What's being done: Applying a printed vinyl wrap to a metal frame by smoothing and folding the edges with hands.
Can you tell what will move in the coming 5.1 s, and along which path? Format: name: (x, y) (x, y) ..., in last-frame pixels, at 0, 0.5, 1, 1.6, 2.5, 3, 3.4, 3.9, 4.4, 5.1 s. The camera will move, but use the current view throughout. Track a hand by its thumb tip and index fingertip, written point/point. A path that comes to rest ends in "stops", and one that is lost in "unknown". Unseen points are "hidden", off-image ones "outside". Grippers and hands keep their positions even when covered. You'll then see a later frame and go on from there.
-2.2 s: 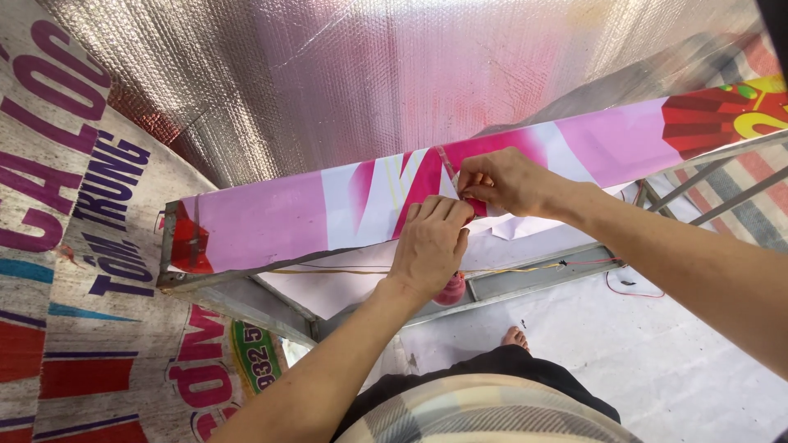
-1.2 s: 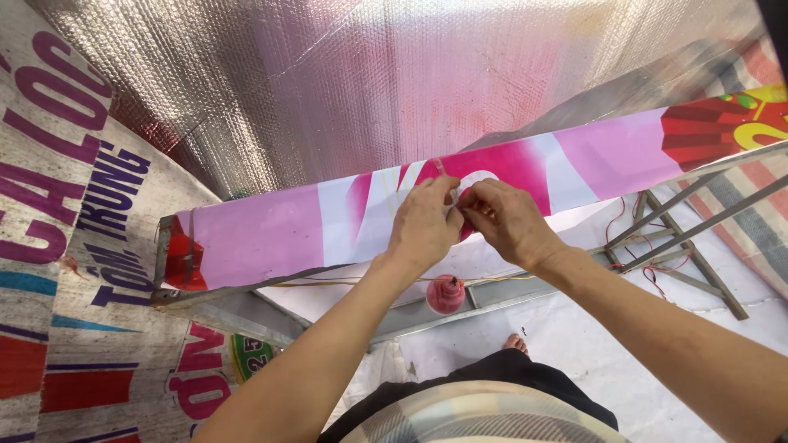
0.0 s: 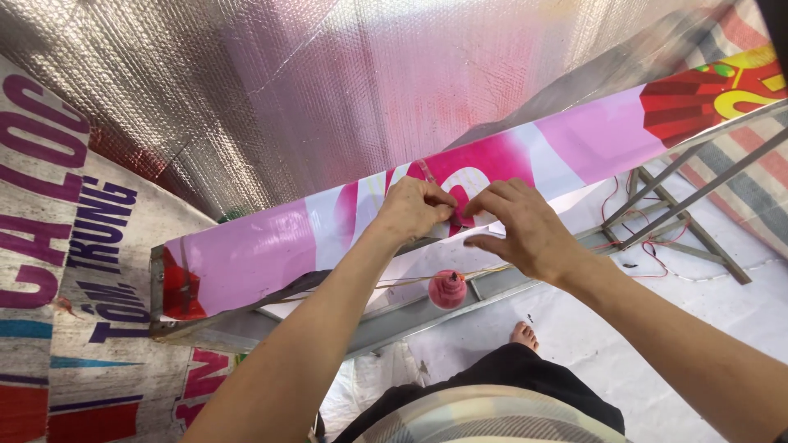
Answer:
right hand: (469, 241)/(467, 218) (457, 210)/(461, 210) (466, 223)/(465, 220) (473, 243)/(465, 233) (461, 208)/(465, 222) (451, 209)/(455, 216) (452, 212)/(460, 231) (456, 217)/(460, 234) (457, 227)/(459, 239) (459, 227)/(458, 227)

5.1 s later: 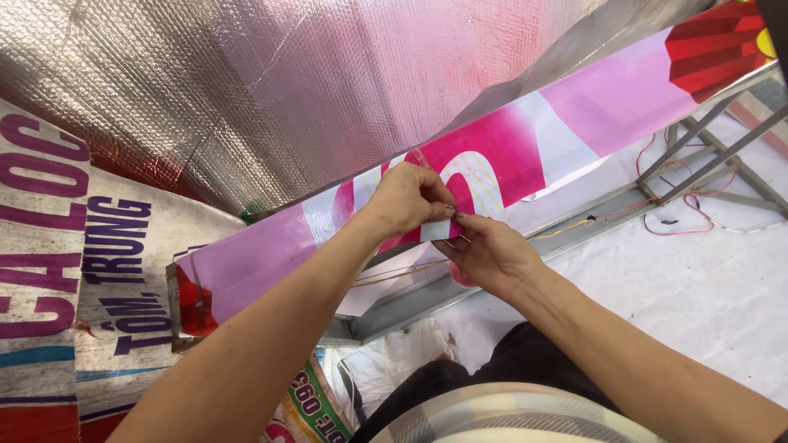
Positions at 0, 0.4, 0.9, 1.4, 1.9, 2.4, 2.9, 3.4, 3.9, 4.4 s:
left hand: (451, 214)/(456, 200) (452, 210)/(455, 197) (450, 211)/(455, 196) (452, 218)/(437, 189) (449, 213)/(437, 198) (431, 205)/(429, 190) (449, 225)/(431, 199) (438, 197)/(439, 188) (444, 222)/(445, 225) (447, 221)/(446, 226)
right hand: (455, 215)/(455, 214) (453, 214)/(453, 215) (473, 238)/(473, 253) (455, 207)/(453, 199) (454, 211)/(444, 204) (447, 211)/(442, 207) (445, 203)/(440, 204) (450, 186)/(441, 184) (453, 187)/(448, 184) (459, 207)/(453, 201)

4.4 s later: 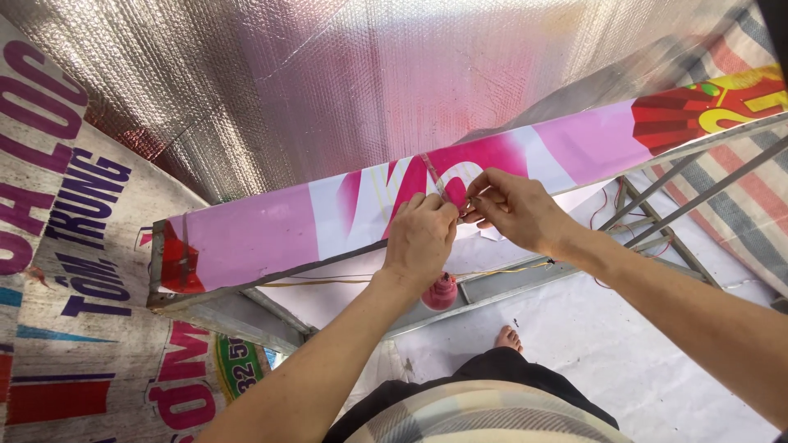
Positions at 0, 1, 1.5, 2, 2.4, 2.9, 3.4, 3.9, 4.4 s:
left hand: (456, 217)/(454, 222) (461, 215)/(460, 215) (455, 223)/(459, 224) (458, 223)/(459, 233) (461, 223)/(461, 228) (458, 216)/(460, 216) (456, 211)/(455, 206) (452, 207)/(451, 200) (449, 200)/(449, 192)
right hand: (474, 202)/(467, 197) (474, 197)/(467, 196) (468, 202)/(466, 198) (464, 206)/(458, 201) (465, 206)/(462, 203) (464, 206)/(461, 204) (458, 205)/(453, 200) (455, 198)/(449, 196) (455, 189)/(448, 192)

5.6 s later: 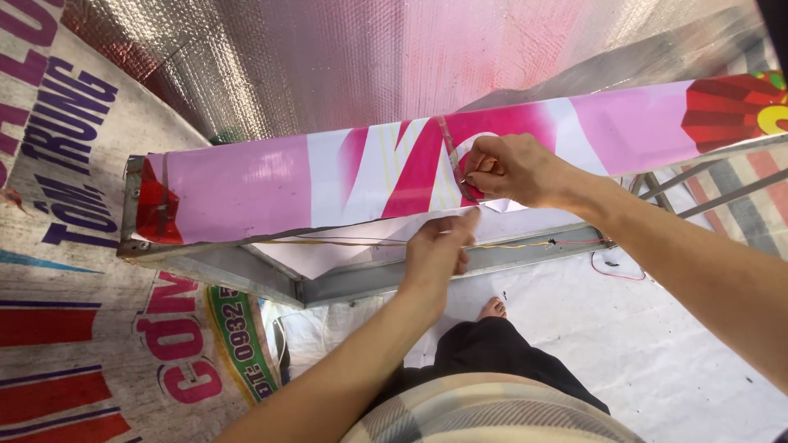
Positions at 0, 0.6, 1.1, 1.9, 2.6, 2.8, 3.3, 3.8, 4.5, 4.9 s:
left hand: (478, 215)/(463, 227) (464, 189)/(453, 203) (468, 170)/(465, 196) (471, 180)/(471, 195) (462, 179)/(455, 199) (460, 180)/(457, 202) (457, 184)/(455, 203) (459, 184)/(458, 204) stops
right hand: (475, 183)/(472, 174) (473, 180)/(470, 173) (470, 181)/(469, 173) (487, 167)/(482, 161) (478, 177)/(475, 166) (474, 175)/(472, 165) (466, 177)/(465, 169) (462, 176)/(461, 165) (454, 181)/(456, 179) (460, 183)/(458, 171)

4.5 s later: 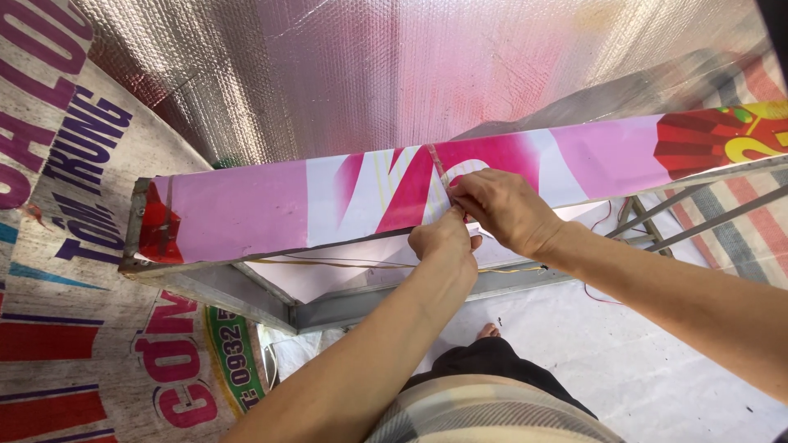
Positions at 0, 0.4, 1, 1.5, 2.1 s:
right hand: (454, 201)/(456, 200) (460, 204)/(458, 192) (457, 198)/(455, 192) (463, 198)/(460, 191) (513, 180)/(512, 184)

